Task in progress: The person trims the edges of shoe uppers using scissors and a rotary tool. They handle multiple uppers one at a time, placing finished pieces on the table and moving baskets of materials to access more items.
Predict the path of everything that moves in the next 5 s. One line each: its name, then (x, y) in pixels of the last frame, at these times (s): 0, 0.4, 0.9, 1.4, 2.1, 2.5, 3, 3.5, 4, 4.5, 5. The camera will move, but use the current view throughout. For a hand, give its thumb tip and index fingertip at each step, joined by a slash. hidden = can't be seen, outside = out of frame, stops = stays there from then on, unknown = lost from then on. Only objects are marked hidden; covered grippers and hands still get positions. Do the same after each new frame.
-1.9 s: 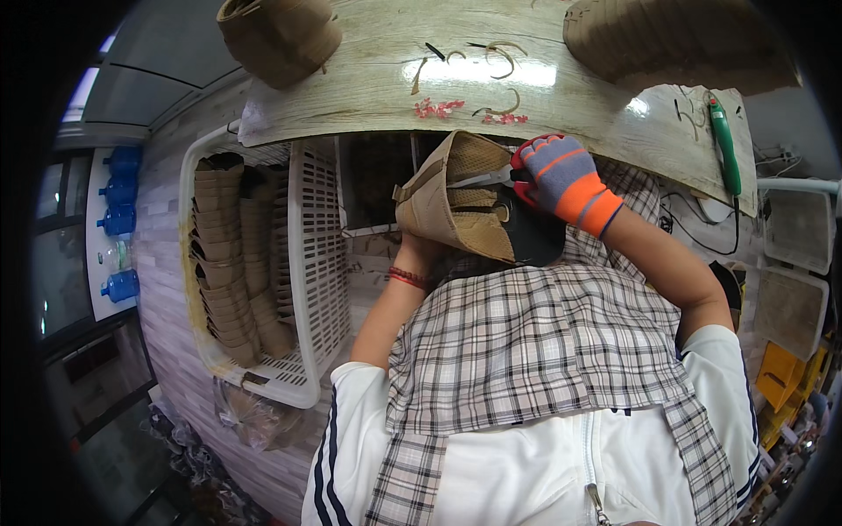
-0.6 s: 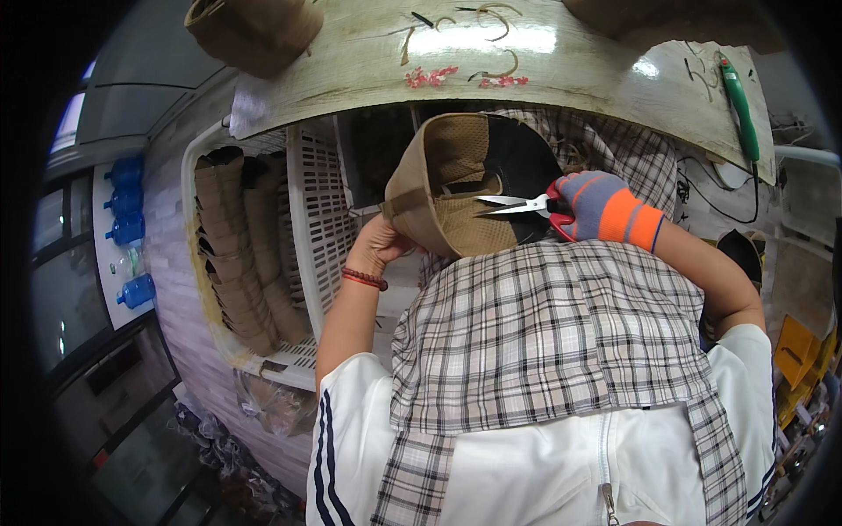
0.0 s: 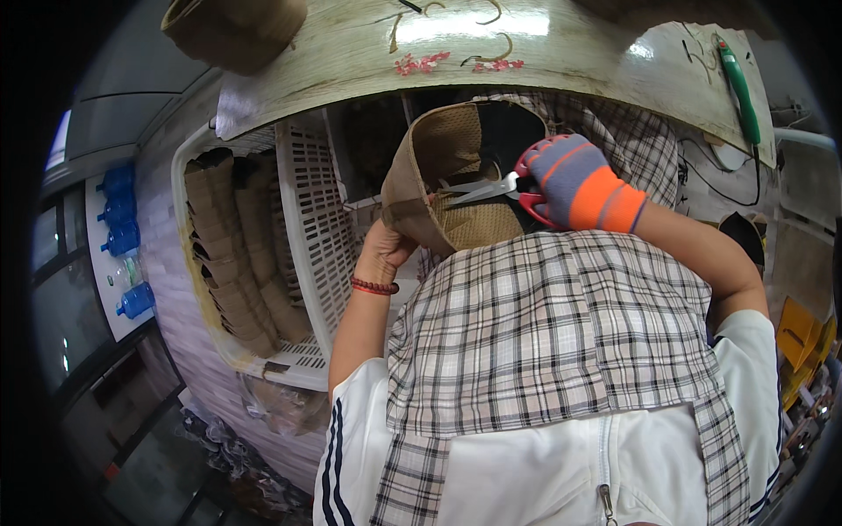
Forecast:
red-handled scissors: (509, 185) (511, 174) (534, 181) (510, 179) (500, 186) (498, 188) (509, 180) (514, 151) (500, 152) (526, 181) (540, 167)
left hand: (425, 213)/(426, 195) (424, 215)/(425, 196) (424, 219)/(423, 195) (423, 216)/(427, 194) (427, 217)/(426, 193) (424, 217)/(420, 196) (422, 215)/(420, 196) (408, 147)/(419, 128) (404, 142)/(415, 123) (409, 170)/(409, 175) (429, 141)/(430, 128)
right hand: (530, 194)/(529, 172) (540, 185)/(542, 163) (548, 218)/(555, 171) (533, 191)/(532, 164) (513, 206)/(528, 176) (509, 218)/(535, 182) (511, 205)/(554, 192) (492, 162)/(546, 191) (480, 170)/(538, 178) (545, 207)/(555, 202) (557, 136)/(569, 215)

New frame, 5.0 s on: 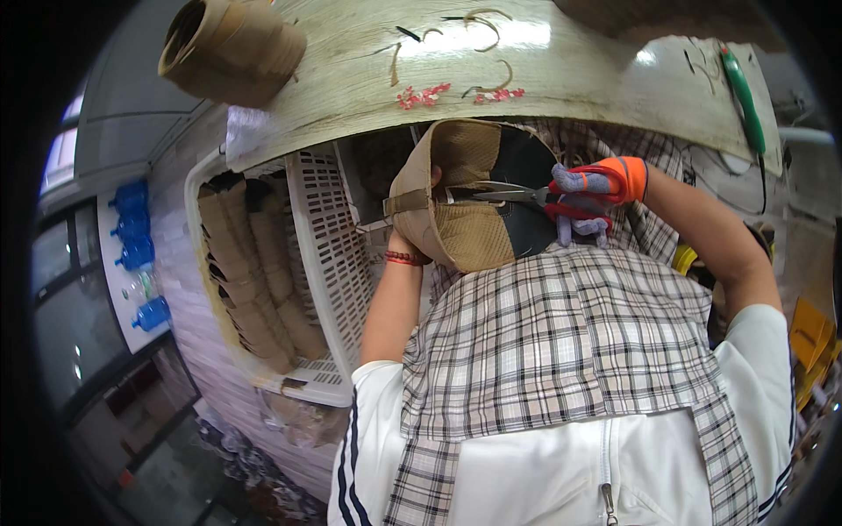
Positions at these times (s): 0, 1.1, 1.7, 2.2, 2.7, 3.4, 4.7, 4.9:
tan shoe upper with black toe lining: (471, 195) (470, 196) (469, 194) (469, 194) (467, 192) (224, 14) (197, 52) (221, 51)
red-handled scissors: (542, 196) (537, 176) (530, 204) (520, 205) (520, 203) (626, 198) (704, 111) (699, 109)
left hand: (435, 169)/(436, 156) (436, 176)/(442, 163) (435, 179)/(441, 163) (442, 176)/(440, 157) (437, 170)/(439, 154) (177, 57)/(208, 7) (193, 22)/(205, 15) (210, 24)/(224, 12)
right hand: (557, 166)/(572, 240) (541, 183)/(573, 211) (539, 249)/(564, 202) (529, 249)/(554, 202) (521, 238)/(551, 210) (608, 210)/(610, 204) (703, 115)/(717, 113) (702, 108)/(718, 106)

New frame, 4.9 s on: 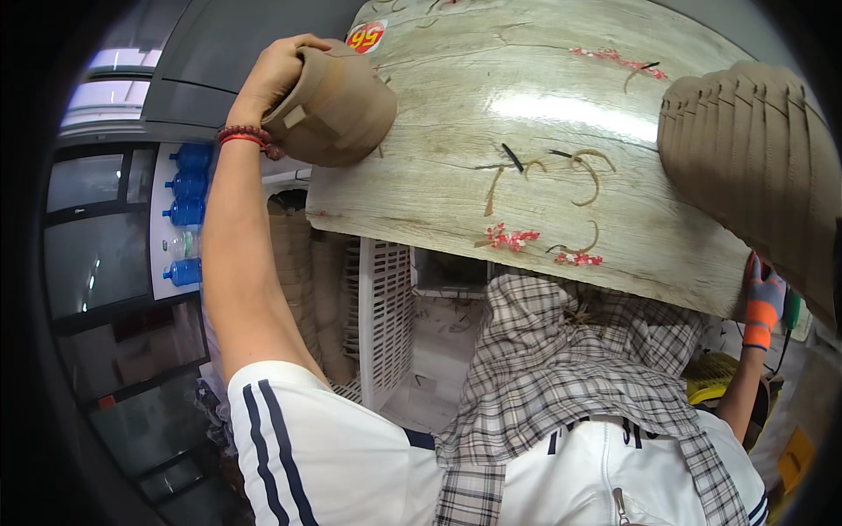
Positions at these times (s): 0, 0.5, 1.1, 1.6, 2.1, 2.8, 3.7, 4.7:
short stack of tan shoe uppers: (342, 108) (342, 108) (296, 133) (294, 135) (408, 140) (444, 134) (469, 115) (410, 144)
tall stack of tan shoe uppers: (756, 164) (756, 164) (756, 164) (756, 164) (756, 164) (756, 164) (756, 164) (746, 118)
left hand: (306, 62)/(323, 50) (262, 99)/(285, 71) (231, 129)/(245, 104) (228, 141)/(240, 118) (338, 181)/(345, 164) (313, 160)/(316, 147) (499, 107)/(486, 105) (806, 269)/(813, 254)
right hand: (758, 263)/(774, 261) (687, 285)/(698, 266) (406, 254)/(397, 216) (388, 122)/(383, 128) (430, 96)/(441, 89) (547, 54)/(540, 40) (717, 329)/(716, 323) (735, 186)/(731, 199)

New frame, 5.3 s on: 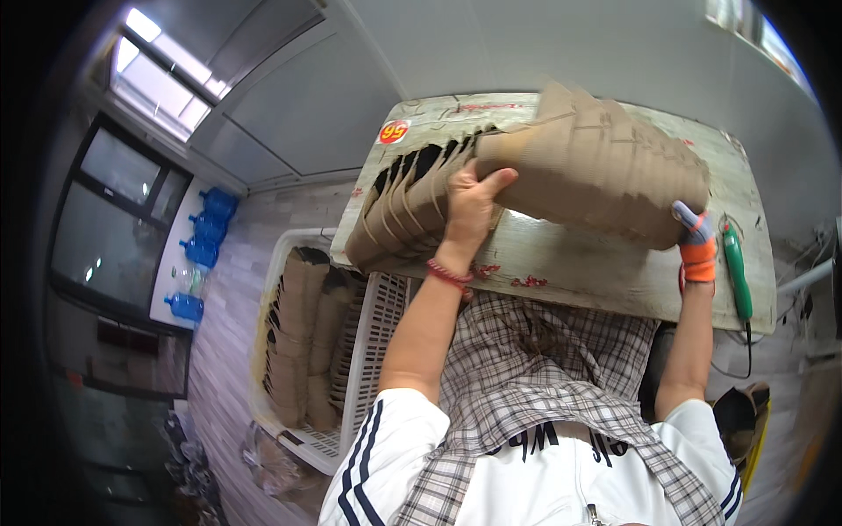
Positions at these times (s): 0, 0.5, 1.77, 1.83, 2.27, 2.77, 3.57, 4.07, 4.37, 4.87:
short stack of tan shoe uppers: (410, 208) (410, 208) (423, 228) (421, 227) (412, 227) (426, 216) (283, 387) (316, 410) (341, 390) (340, 387)
tall stack of tan shoe uppers: (599, 168) (593, 184) (562, 191) (561, 188) (566, 183) (564, 185) (325, 272) (335, 319) (364, 308) (365, 309)
left hand: (513, 172)/(512, 158) (512, 187)/(467, 168) (417, 194)/(412, 187) (410, 192)/(405, 183) (338, 270)/(351, 266) (382, 214)/(399, 207) (285, 449)/(285, 436) (309, 458)/(313, 452) (347, 431)/(352, 436) (339, 414)/(330, 420)
right hand: (671, 210)/(670, 199) (653, 204)/(651, 197) (616, 188)/(610, 173) (619, 186)/(613, 172) (627, 181)/(621, 170) (663, 197)/(653, 188) (307, 248)/(306, 248) (308, 291)/(305, 288) (368, 309)/(360, 305) (447, 310)/(438, 315)

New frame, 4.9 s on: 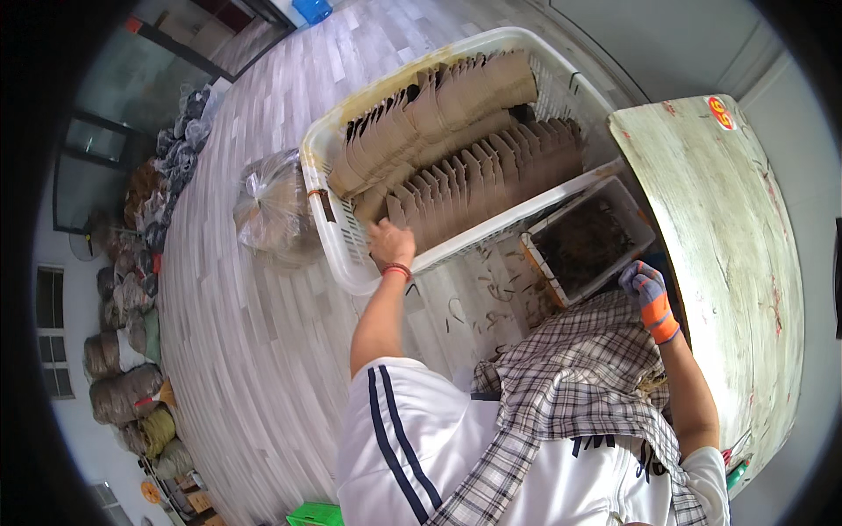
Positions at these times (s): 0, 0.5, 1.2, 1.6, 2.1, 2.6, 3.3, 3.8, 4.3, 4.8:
white plastic basket: (454, 151) (454, 151) (454, 151) (454, 151) (458, 157) (453, 162) (452, 99) (468, 90) (468, 96) (468, 103)
left hand: (407, 229)/(389, 225) (686, 335)/(701, 313) (668, 352)/(673, 352) (410, 252)/(392, 240) (379, 289)/(369, 286) (431, 295)/(418, 293) (555, 114)/(550, 117) (416, 170)/(402, 166) (527, 195)/(510, 195) (474, 130)/(474, 121)
right hand: (633, 282)/(627, 278) (701, 316)/(687, 312) (657, 371)/(653, 361) (668, 350)/(672, 340) (532, 228)/(532, 228) (519, 197)/(540, 168) (602, 273)/(601, 259) (590, 287)/(592, 278) (585, 286)/(587, 277) (593, 287)/(595, 280)

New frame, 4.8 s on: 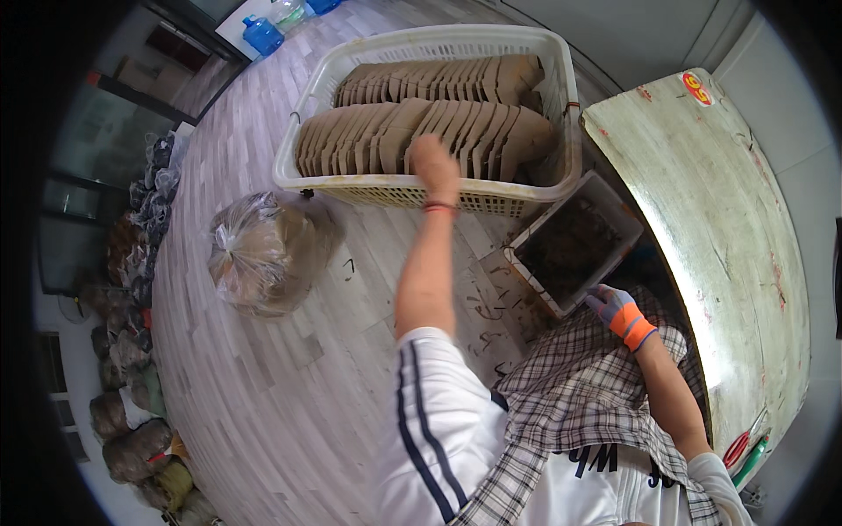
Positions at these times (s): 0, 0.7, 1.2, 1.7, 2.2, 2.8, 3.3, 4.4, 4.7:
white plastic basket: (432, 121) (448, 124) (440, 162) (460, 188) hidden hidden hidden hidden hidden
left hand: (442, 149)/(440, 140) (400, 201)/(384, 190) (487, 235)/(462, 233) (495, 234)/(477, 246) (558, 243)/(548, 234) (700, 432)/(702, 437) (696, 418)/(697, 423) (684, 335)/(683, 335) (670, 325)/(671, 324)
right hand: (587, 300)/(589, 291) (589, 302)/(590, 298) (593, 318)/(591, 304) (669, 446)/(673, 433) (615, 509)/(624, 507) (569, 515)/(567, 523) (628, 477)/(629, 491) outside outside

